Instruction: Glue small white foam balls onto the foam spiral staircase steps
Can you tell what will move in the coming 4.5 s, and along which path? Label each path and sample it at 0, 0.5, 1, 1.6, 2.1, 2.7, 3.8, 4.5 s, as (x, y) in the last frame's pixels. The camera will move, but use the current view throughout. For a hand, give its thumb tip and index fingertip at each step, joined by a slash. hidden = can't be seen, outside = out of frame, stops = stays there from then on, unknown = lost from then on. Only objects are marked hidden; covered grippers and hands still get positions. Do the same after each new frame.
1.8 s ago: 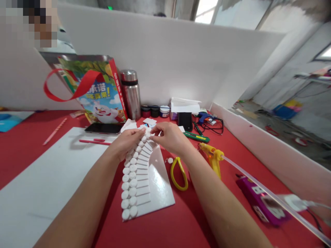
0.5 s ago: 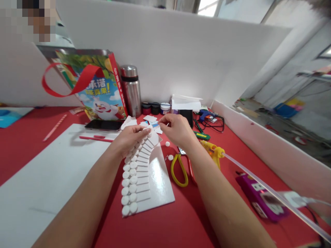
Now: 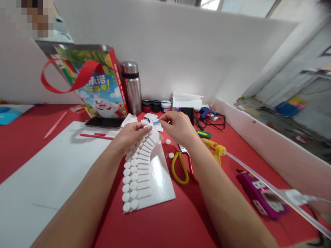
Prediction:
yellow hot glue gun: (216, 149) (216, 149) (216, 149) (216, 149) (216, 149) (216, 149) (217, 148) (201, 140)
small white foam ball: (168, 141) (168, 141) (168, 141) (168, 141) (167, 142) (200, 175) (171, 165) (189, 185)
left hand: (156, 127)/(152, 130) (156, 127)/(151, 130) (154, 126)/(149, 127) (139, 108)/(138, 115) (126, 100)/(131, 108) (202, 178)/(214, 170) (173, 169)/(173, 161) (190, 184)/(191, 182)
right hand: (163, 122)/(160, 125) (166, 121)/(162, 124) (167, 120)/(163, 122) (175, 131)/(170, 130) (170, 141)/(166, 139) (203, 171)/(200, 166) (207, 151)/(209, 158) (190, 142)/(188, 152)

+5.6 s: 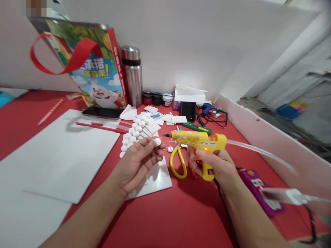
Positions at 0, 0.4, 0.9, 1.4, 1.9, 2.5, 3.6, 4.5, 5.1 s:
left hand: (158, 140)/(158, 142) (162, 150)/(163, 141) (162, 147)/(164, 139) (164, 145)/(159, 141) (161, 144)/(159, 136) (160, 142)/(156, 138) stops
right hand: (196, 150)/(195, 162) (199, 147)/(195, 156) (199, 149)/(192, 153) (199, 152)/(194, 158) (196, 153)/(196, 165) (195, 154)/(199, 168) (193, 154)/(194, 165) (195, 154)/(201, 168) (193, 156)/(199, 170)

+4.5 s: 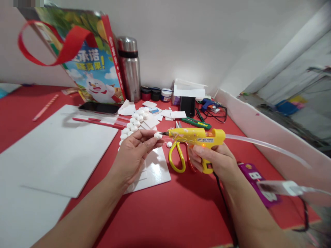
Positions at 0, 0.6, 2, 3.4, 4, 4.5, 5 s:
yellow hot glue gun: (203, 138) (202, 139) (202, 138) (211, 137) stops
small white foam ball: (158, 135) (157, 134) (157, 134) (164, 141) (163, 141) (165, 145) (161, 142)
left hand: (159, 137)/(156, 134) (157, 136)/(154, 133) (158, 136)/(154, 132) (164, 142)/(161, 139) (164, 142)/(162, 138) (166, 148)/(164, 147) (161, 143)/(159, 142)
right hand: (194, 148)/(200, 161) (192, 149)/(198, 163) (192, 148)/(201, 162) (203, 139)/(205, 145) (210, 158)/(217, 152) (170, 153)/(168, 150) (166, 143)/(167, 142)

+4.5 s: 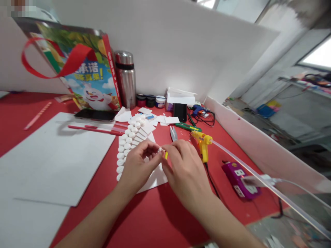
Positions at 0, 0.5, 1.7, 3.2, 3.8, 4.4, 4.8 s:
small white foam ball: (161, 149) (157, 146) (147, 116) stops
left hand: (162, 152)/(160, 151) (158, 148)/(156, 147) (144, 112)/(143, 121) (148, 119)/(146, 120) (147, 118)/(144, 119) stops
right hand: (166, 156)/(164, 154) (162, 147)/(163, 146) (148, 121)/(151, 118) (147, 121)/(149, 120) (151, 116)/(150, 119) (150, 117)/(149, 121) (152, 114)/(149, 123)

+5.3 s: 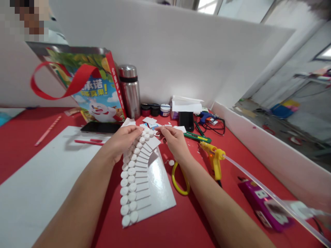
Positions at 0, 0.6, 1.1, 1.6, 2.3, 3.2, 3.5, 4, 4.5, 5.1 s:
white foam spiral staircase model: (143, 177) (143, 177) (143, 177) (143, 177) (143, 177) (142, 180) (147, 184) (148, 187) (141, 178) (141, 174)
left hand: (149, 129)/(145, 134) (146, 127)/(144, 131) (146, 127)/(143, 132) (151, 132)/(146, 132) (150, 126)/(146, 133) (127, 140)/(130, 143) (129, 144)/(134, 143) (126, 143)/(133, 143) (128, 144)/(134, 142) (118, 137)/(127, 139)
right hand: (161, 127)/(155, 130) (164, 124)/(168, 132) (163, 123)/(163, 130) (156, 134)/(156, 118) (165, 123)/(167, 112) (152, 162)/(156, 166) (153, 164)/(159, 166) (153, 162)/(159, 165) (171, 151)/(172, 157) (177, 150)/(174, 153)

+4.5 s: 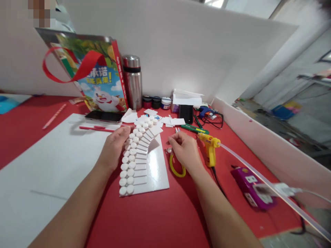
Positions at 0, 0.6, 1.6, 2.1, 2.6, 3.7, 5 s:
white foam spiral staircase model: (142, 160) (142, 158) (142, 158) (142, 158) (144, 156) (148, 157) (148, 157)
small white foam ball: (169, 150) (169, 150) (169, 150) (169, 150) (169, 150) (169, 150) (161, 146)
left hand: (131, 127)/(136, 128) (121, 121)/(129, 126) (118, 126)/(123, 121) (124, 128)/(124, 121) (147, 142)/(133, 124) (122, 127)/(124, 122) (158, 157)/(164, 141)
right hand: (170, 138)/(171, 143) (175, 137)/(173, 140) (182, 136)/(177, 133) (169, 151)/(159, 148) (163, 150)/(159, 151) (180, 142)/(176, 140) (164, 147)/(164, 138)

